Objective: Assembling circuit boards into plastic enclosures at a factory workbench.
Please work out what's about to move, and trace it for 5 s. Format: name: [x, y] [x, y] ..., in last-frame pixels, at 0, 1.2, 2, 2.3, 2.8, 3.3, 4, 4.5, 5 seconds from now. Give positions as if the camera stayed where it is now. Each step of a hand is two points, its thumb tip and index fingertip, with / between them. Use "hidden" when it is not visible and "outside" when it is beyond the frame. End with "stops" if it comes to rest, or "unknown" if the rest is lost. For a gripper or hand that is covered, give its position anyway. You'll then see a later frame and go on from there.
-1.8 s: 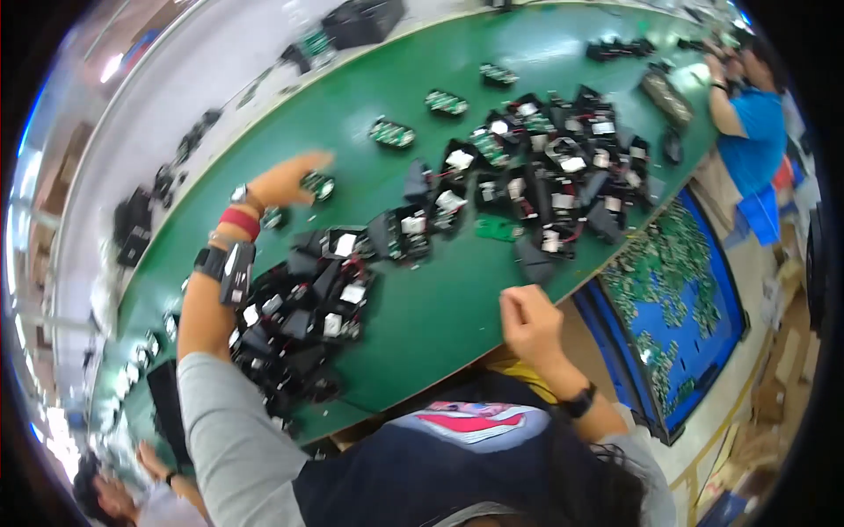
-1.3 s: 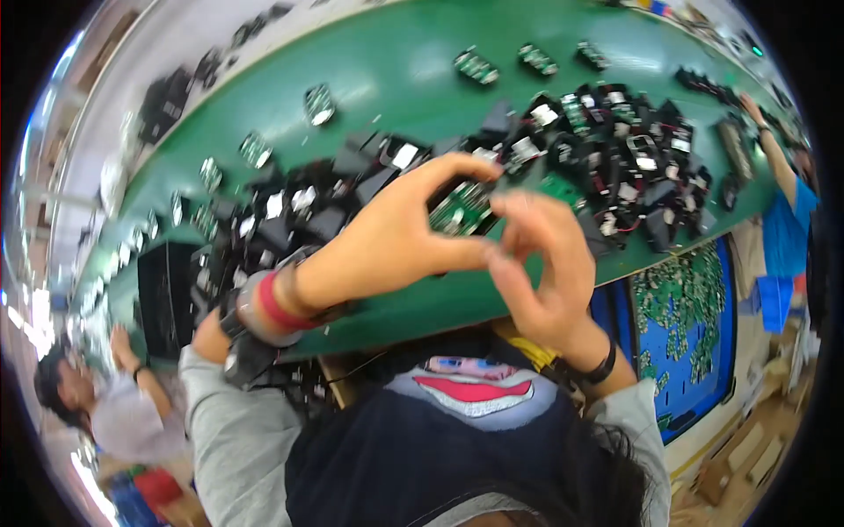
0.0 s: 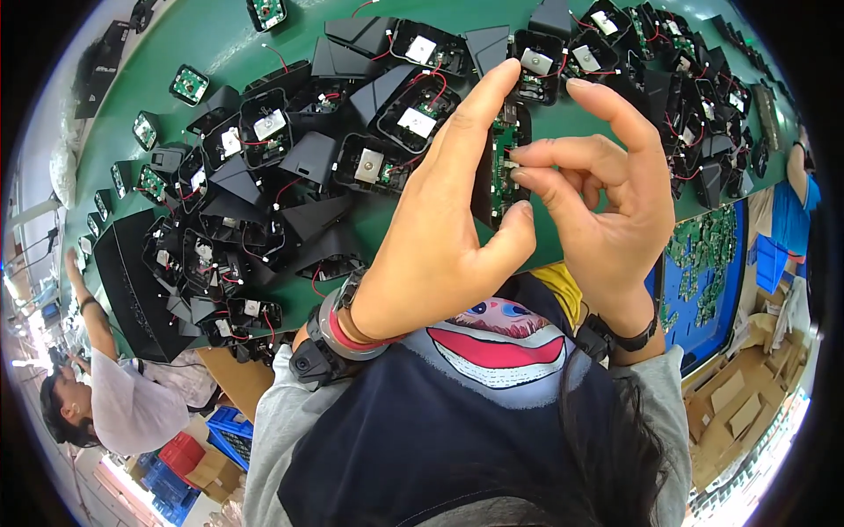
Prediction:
black enclosure with green circuit board: [502, 161] [517, 158] [514, 160] [515, 162] [516, 158] outside outside stops
black plastic enclosure with red wire: [658, 178] [658, 178] [658, 178] [658, 178] [658, 178] [658, 178] [658, 178] [558, 191] [506, 141]
left hand: [504, 206]/[499, 73] [513, 202]/[528, 78] [511, 203]/[510, 82] [518, 191]/[527, 97] [505, 169]/[529, 111] [333, 2]/outside [536, 232]/[554, 179] [550, 150]/[570, 169] [498, 160]/[510, 81]
right hand: [529, 165]/[570, 83] [542, 174]/[549, 132] [536, 173]/[530, 155] [535, 176]/[536, 160] [515, 172]/[540, 143] [640, 250]/[665, 239] [658, 206]/[690, 182] [568, 220]/[575, 202] [610, 135]/[620, 92]

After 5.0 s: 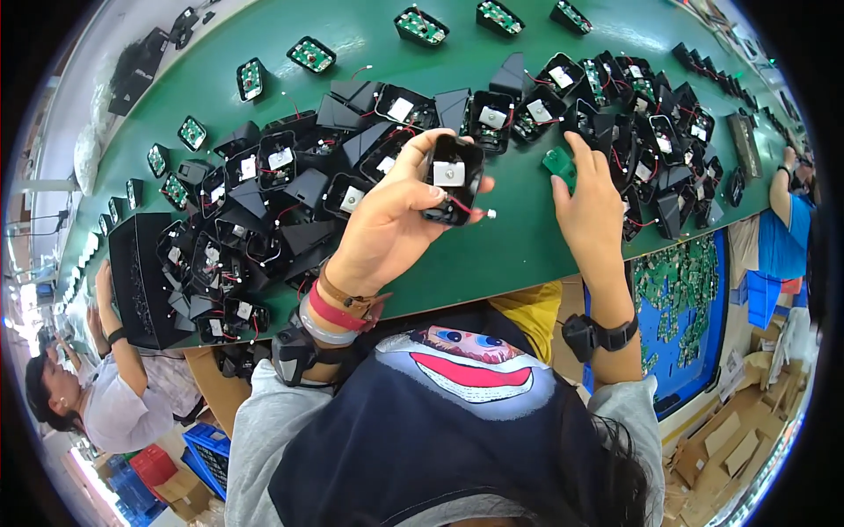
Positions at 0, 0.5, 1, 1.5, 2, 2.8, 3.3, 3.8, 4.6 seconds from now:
black plastic enclosure with red wire: [451, 179] [415, 175] [444, 182] [453, 202] [458, 208] [466, 216] [451, 191] [448, 190] [458, 195]
green circuit board: [561, 165] [449, 213] [489, 156] [473, 164] [472, 167] [456, 174] [458, 185] [456, 183] hidden
left hand: [438, 191]/[459, 133] [422, 163]/[406, 130] [426, 173]/[438, 142] [451, 188]/[466, 159] [457, 197]/[472, 162] [453, 202]/[468, 153] [467, 217]/[447, 130] [456, 211]/[438, 129] [458, 213]/[446, 131]
right hand: [565, 178]/[572, 138] [464, 218]/[462, 188] [495, 170]/[507, 129] [477, 178]/[484, 134] [481, 179]/[486, 152] [470, 182]/[470, 165] [484, 193]/[490, 165] [478, 199]/[484, 155] [486, 195]/[487, 126]

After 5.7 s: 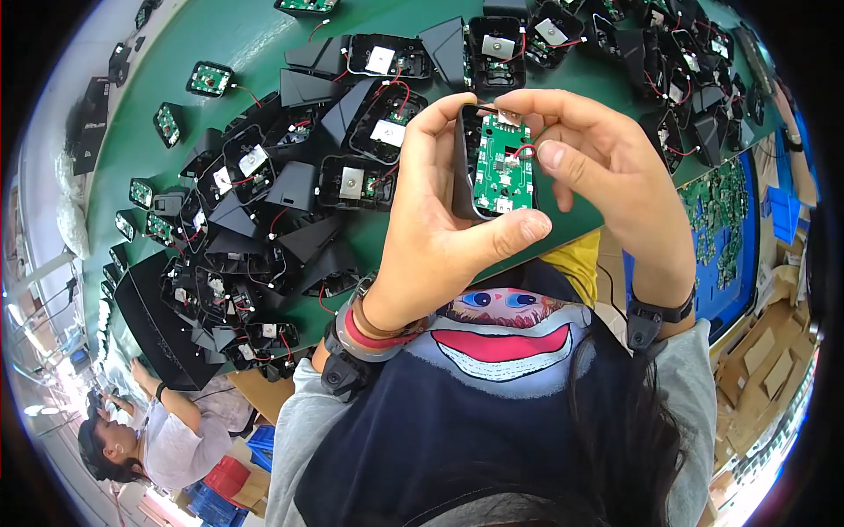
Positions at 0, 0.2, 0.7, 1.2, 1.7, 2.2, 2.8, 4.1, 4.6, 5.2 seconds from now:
black plastic enclosure with red wire: [493, 162] [486, 160] [494, 161] [490, 168] [480, 158] [499, 175] [222, 77] [169, 100] stops
green circuit board: [502, 163] [515, 158] [514, 162] [490, 167] [480, 154] [499, 175] [223, 78] [167, 99] stops
black enclosure with green circuit board: [306, 4] [306, 4] [306, 4] [306, 4] [306, 4] [306, 4] [306, 4] [451, 162] [478, 146] [435, 131]
left hand: [545, 217]/[470, 96] [548, 223]/[472, 100] [558, 228]/[474, 85] [489, 180]/[484, 97] [478, 173]/[478, 97] [466, 175]/[489, 114] [227, 76]/[228, 55] [464, 160]/[438, 77] [461, 195]/[448, 72] [441, 187]/[377, 61]
right hand: [538, 154]/[505, 102] [545, 143]/[513, 91] [529, 173]/[524, 98] [505, 180]/[508, 94] [489, 182]/[480, 125] [563, 183]/[516, 159] [552, 191]/[544, 130] [558, 205]/[560, 159] [489, 151]/[468, 134] [470, 128]/[467, 108]

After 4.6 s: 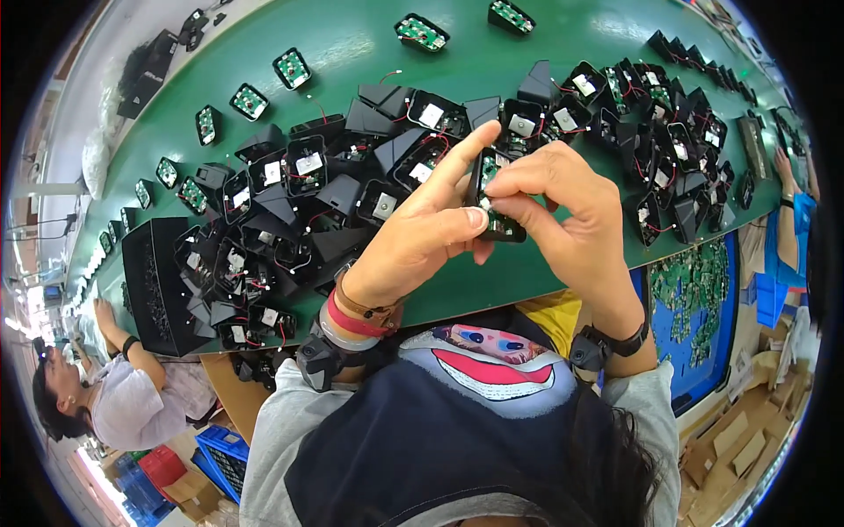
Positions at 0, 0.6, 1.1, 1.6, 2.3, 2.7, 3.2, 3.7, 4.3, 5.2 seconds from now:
black enclosure with green circuit board: [497, 195] [462, 173] [462, 175] [470, 182] [478, 179] [466, 182] [474, 194] [469, 201] [480, 200] [401, 199]
left hand: [483, 219]/[487, 137] [470, 211]/[441, 115] [480, 225]/[452, 121] [481, 230]/[474, 135] [474, 224]/[473, 128] [470, 213]/[465, 130] [477, 205]/[482, 148] [474, 212]/[488, 167] [440, 182]/[486, 164] [400, 227]/[389, 148]
right hand: [505, 198]/[495, 181] [495, 180]/[497, 165] [501, 183]/[498, 166] [511, 193]/[509, 180] [504, 189]/[504, 178] [493, 201]/[484, 182] [493, 205]/[504, 175] [482, 207]/[496, 170] [548, 208]/[507, 198] [586, 231]/[581, 189]

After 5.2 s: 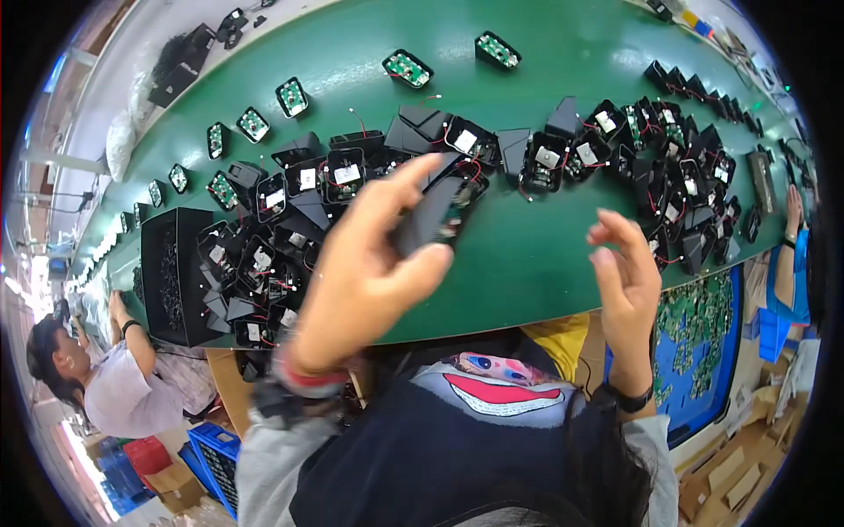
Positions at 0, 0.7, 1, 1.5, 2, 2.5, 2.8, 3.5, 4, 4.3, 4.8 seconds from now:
black enclosure with green circuit board: [442, 211] [350, 81] stops
black enclosure with green circuit board: [407, 69] [409, 64] [406, 65] [488, 194] [505, 218] [498, 207] [497, 210] [504, 212] [498, 211] [501, 212] [505, 219]
left hand: [438, 237]/[433, 164] [394, 66]/[420, 43] [402, 75]/[406, 56] [478, 187]/[489, 143] [510, 228]/[514, 166] [498, 246]/[477, 142] [499, 242]/[483, 140] [505, 249]/[489, 146] [507, 250]/[483, 145] [505, 250]/[486, 144] [507, 253]/[499, 141]
right hand: [603, 255]/[600, 216] [640, 326]/[640, 313] [573, 263]/[566, 251] [537, 224]/[536, 186] [525, 216]/[529, 202] [523, 214]/[535, 176] [521, 212]/[544, 157] [514, 215]/[525, 204] [511, 219]/[517, 201] [517, 222]/[519, 205] [521, 225]/[527, 207]

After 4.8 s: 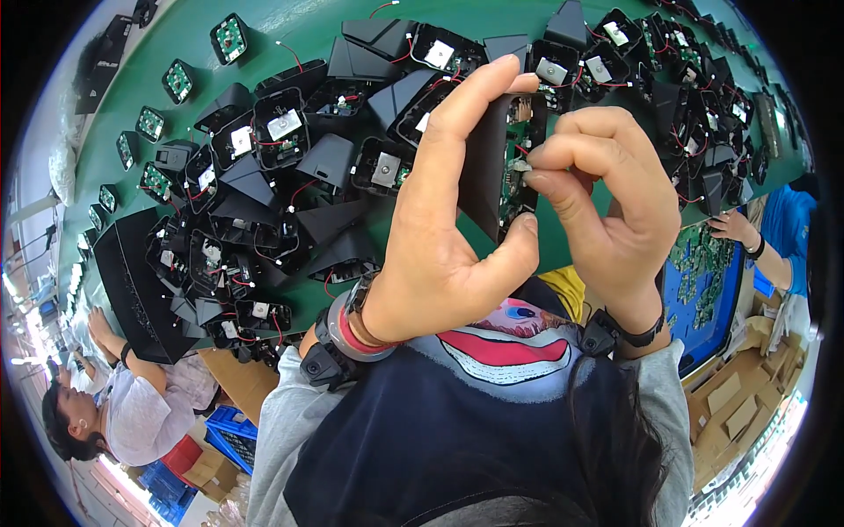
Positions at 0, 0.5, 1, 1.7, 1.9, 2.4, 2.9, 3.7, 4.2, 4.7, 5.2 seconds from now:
black enclosure with green circuit board: [505, 163] [507, 159] [511, 168] [516, 159] [515, 162] [539, 189] [510, 168] [528, 169] [512, 170] [494, 166] [502, 155]
left hand: [516, 216]/[496, 56] [521, 220]/[496, 76] [512, 217]/[503, 74] [538, 217]/[507, 84] [536, 214]/[510, 84] [553, 222]/[536, 123] [547, 223]/[502, 83] [552, 229]/[528, 97] [518, 186]/[525, 113] [498, 171]/[507, 117] [487, 145]/[513, 105]
right hand: [532, 174]/[543, 152] [529, 176]/[546, 156] [528, 179]/[548, 156] [545, 186]/[542, 158] [544, 199]/[532, 164] [606, 196]/[574, 165] [585, 194]/[553, 159] [553, 173]/[547, 160] [539, 181]/[540, 166] [510, 178]/[532, 135] [517, 169]/[490, 131]

